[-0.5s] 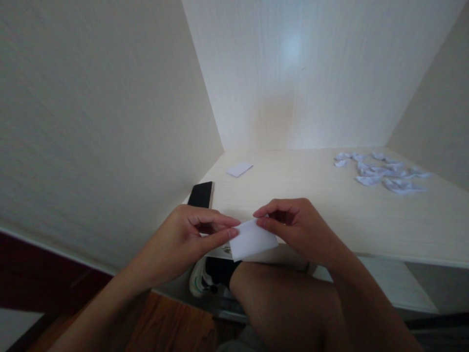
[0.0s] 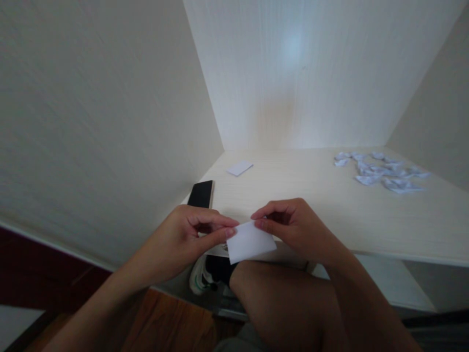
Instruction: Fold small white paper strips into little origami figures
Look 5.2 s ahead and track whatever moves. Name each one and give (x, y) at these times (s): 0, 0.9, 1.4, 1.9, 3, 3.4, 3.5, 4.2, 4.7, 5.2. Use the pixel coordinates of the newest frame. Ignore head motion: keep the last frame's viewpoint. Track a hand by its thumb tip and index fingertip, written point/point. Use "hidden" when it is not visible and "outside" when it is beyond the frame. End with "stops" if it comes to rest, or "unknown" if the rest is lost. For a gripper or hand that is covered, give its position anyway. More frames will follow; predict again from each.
small folded white paper: (251, 242) (245, 223) (245, 222) (244, 223) (246, 221) (246, 223) (246, 224) (247, 232) (246, 237) (245, 238)
left hand: (238, 232)/(243, 232) (230, 216)/(223, 211) (229, 215)/(227, 210) (227, 214)/(229, 211) (235, 218)/(237, 209) (237, 216)/(237, 211) (239, 216)/(240, 212) (245, 216)/(252, 213) (247, 223)/(251, 219) (250, 220)/(255, 210)
right hand: (255, 224)/(249, 225) (254, 211)/(248, 210) (256, 209)/(249, 210) (254, 210)/(248, 211) (255, 207)/(250, 208) (255, 209)/(248, 211) (254, 209)/(248, 211) (253, 218)/(249, 225) (251, 226)/(250, 237) (250, 226)/(251, 238)

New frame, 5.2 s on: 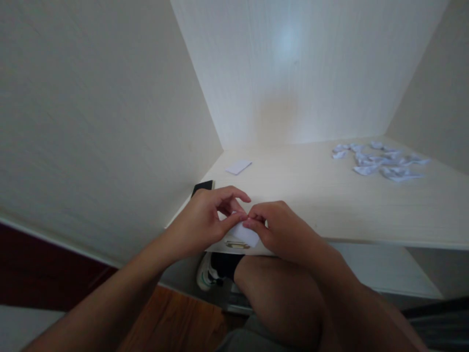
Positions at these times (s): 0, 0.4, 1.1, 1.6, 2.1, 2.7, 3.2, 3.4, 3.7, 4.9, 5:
small folded white paper: (243, 232) (243, 229) (246, 224) (245, 213) (243, 220) (242, 223) (266, 207) (268, 207) (263, 208) stops
left hand: (247, 215)/(251, 205) (247, 210)/(250, 196) (248, 205)/(250, 195) (254, 224)/(254, 215) (254, 236)/(261, 225) (249, 240)/(257, 227) (255, 214)/(255, 199) (275, 240)/(275, 214) (277, 245)/(276, 213) (270, 233)/(264, 212) (264, 229)/(259, 209)
right hand: (248, 221)/(250, 232) (246, 218)/(250, 231) (248, 207)/(255, 223) (253, 201)/(257, 216) (246, 209)/(244, 216) (242, 214)/(241, 216) (267, 197)/(271, 203) (269, 195)/(273, 200) (264, 199)/(269, 199) stops

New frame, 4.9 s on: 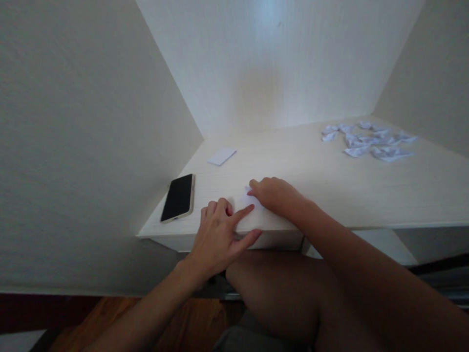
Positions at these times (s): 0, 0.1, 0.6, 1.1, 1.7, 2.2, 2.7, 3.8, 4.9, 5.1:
small folded white paper: (248, 201) (248, 202) (250, 203) (250, 201) (252, 201) (252, 201) (249, 202) (258, 211) (243, 228) (248, 248)
left hand: (260, 230)/(253, 205) (254, 225)/(247, 203) (247, 221)/(242, 200) (249, 223)/(242, 202) (257, 230)/(246, 203) (285, 250)/(266, 213) (249, 221)/(245, 205) (259, 232)/(262, 213) (231, 247)/(240, 246) (234, 269)/(246, 263)
right hand: (250, 193)/(257, 190) (250, 193)/(256, 190) (249, 193)/(255, 191) (244, 186)/(252, 177) (243, 187)/(253, 178) (244, 187)/(251, 177) (243, 187)/(251, 177) (267, 168)/(262, 165) (257, 238)/(240, 223) (267, 259)/(247, 267)

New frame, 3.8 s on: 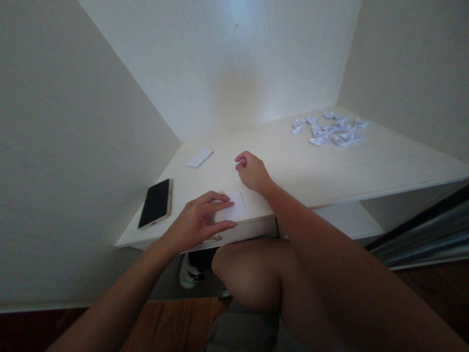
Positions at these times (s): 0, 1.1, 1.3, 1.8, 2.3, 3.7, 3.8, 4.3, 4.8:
small folded white paper: (232, 205) (210, 221) (212, 238) (215, 236) (223, 230) (235, 223) (235, 224) (235, 227) (232, 228)
left hand: (234, 225)/(236, 207) (201, 240)/(206, 237) (202, 258)/(210, 250) (201, 265)/(207, 256) (211, 248)/(216, 244) (225, 233)/(219, 214) (226, 232)/(221, 213) (230, 229)/(227, 217) (228, 229)/(224, 219)
right hand: (241, 165)/(236, 163) (224, 228)/(206, 217) (231, 244)/(208, 252) (225, 253)/(224, 253) (228, 241)/(230, 251) (242, 219)/(248, 237) (241, 221)/(248, 237) (241, 220)/(246, 232) (242, 219)/(248, 220)

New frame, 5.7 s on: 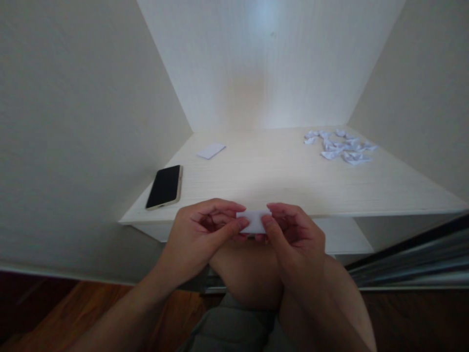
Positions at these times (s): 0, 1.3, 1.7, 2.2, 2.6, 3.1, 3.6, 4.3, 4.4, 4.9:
small folded white paper: (254, 222) (252, 228) (250, 234) (251, 232) (251, 232) (254, 235) (252, 236) (247, 240) (247, 240) (253, 229)
left hand: (250, 222)/(246, 212) (251, 225)/(251, 219) (248, 230)/(249, 226) (251, 228)/(247, 213) (251, 228)/(249, 221) (249, 226)/(251, 222) (250, 227)/(251, 223) (246, 230)/(248, 228) (246, 230)/(248, 229) (249, 234)/(247, 218)
right hand: (263, 217)/(267, 211) (258, 224)/(257, 214) (255, 229)/(250, 226) (256, 227)/(252, 224) (258, 228)/(255, 226) (258, 228)/(255, 226) (256, 229)/(253, 227) (251, 234)/(248, 231) (251, 234)/(247, 232) (259, 225)/(258, 226)

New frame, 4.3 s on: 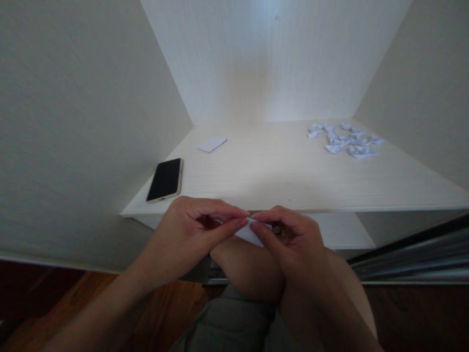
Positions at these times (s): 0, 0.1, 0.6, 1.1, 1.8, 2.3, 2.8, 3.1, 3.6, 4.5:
small folded white paper: (248, 233) (248, 233) (255, 222) (249, 230) (249, 227) (251, 221) (252, 229) (251, 231) (252, 232) (246, 242)
left hand: (247, 223)/(249, 222) (247, 223)/(250, 222) (250, 227)/(248, 211) (241, 238)/(246, 229) (240, 231)/(243, 231) (239, 225)/(236, 216) (252, 219)/(246, 214) (253, 220)/(248, 218) (252, 223)/(246, 214) (245, 224)/(235, 225)
right hand: (252, 227)/(249, 225) (252, 227)/(248, 225) (260, 218)/(260, 219) (254, 232)/(249, 234) (259, 230)/(248, 235) (257, 219)/(251, 226) (253, 222)/(249, 228) (256, 221)/(253, 227) (261, 219)/(257, 229) (251, 226)/(248, 236)

